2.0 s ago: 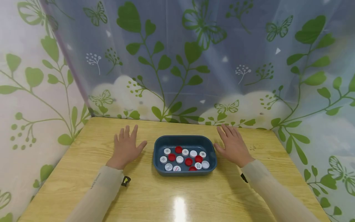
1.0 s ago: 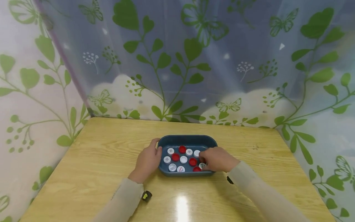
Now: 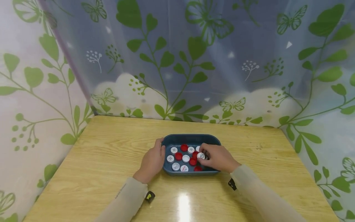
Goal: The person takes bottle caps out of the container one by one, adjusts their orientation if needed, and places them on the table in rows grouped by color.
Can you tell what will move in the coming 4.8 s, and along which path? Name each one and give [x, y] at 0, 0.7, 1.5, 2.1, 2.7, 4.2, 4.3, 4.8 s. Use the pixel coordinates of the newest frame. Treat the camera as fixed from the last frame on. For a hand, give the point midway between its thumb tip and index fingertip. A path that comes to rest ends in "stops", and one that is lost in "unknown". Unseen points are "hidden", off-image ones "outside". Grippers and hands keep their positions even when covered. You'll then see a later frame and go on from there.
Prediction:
white bottle cap with dark lettering: [201, 156] [204, 157] [204, 150] [170, 184] [161, 188] stops
white bottle cap with green logo: [208, 167] [208, 167] [208, 167] [208, 167] [208, 167] [208, 167] [208, 167] [209, 159]
right hand: [198, 155] [199, 155] [199, 150] [169, 182] [164, 184] [200, 144] [200, 146] [204, 155]

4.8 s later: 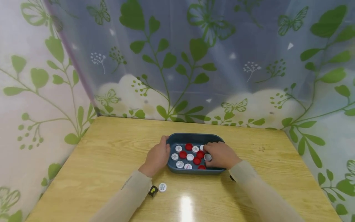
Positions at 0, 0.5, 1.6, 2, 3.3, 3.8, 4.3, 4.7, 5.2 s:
white bottle cap with green logo: [208, 157] [207, 155] [206, 151] [205, 149] [180, 193] [175, 191] stops
right hand: [205, 156] [205, 154] [206, 148] [201, 149] [178, 188] [174, 189] [173, 185] [173, 186] [172, 183]

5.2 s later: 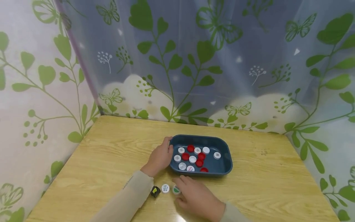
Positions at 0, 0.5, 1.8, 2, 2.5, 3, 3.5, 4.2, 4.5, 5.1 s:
white bottle cap with square code: [217, 155] [216, 156] [213, 155] [213, 155] [213, 155] [213, 153] [218, 143] [191, 190] stops
right hand: [175, 185] [210, 151] [212, 153] [211, 153] [211, 153] [211, 152] [214, 144] [189, 188] stops

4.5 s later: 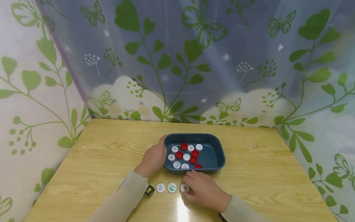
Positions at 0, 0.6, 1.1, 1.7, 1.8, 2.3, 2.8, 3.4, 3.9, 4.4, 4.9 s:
white bottle cap with dark lettering: [186, 157] [186, 157] [186, 157] [186, 157] [186, 157] [186, 157] [186, 157] [189, 157] [192, 151] stops
right hand: [183, 185] [183, 186] [182, 186] [181, 182] [182, 176] [186, 155] [184, 157] [186, 157] [190, 150] stops

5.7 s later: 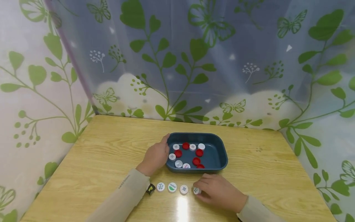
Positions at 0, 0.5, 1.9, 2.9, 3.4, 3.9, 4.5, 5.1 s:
right hand: [194, 188] [196, 189] [195, 189] [199, 149] [200, 150] stops

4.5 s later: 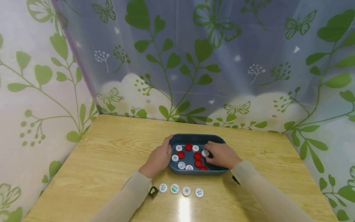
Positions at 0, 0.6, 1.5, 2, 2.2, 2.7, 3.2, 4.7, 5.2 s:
plain white bottle cap: [205, 153] [205, 154] [204, 154] [209, 144] [214, 150] [213, 193] stops
right hand: [203, 153] [203, 154] [202, 154] [206, 144] [210, 150] [210, 191] [209, 191] [201, 146] [188, 163]

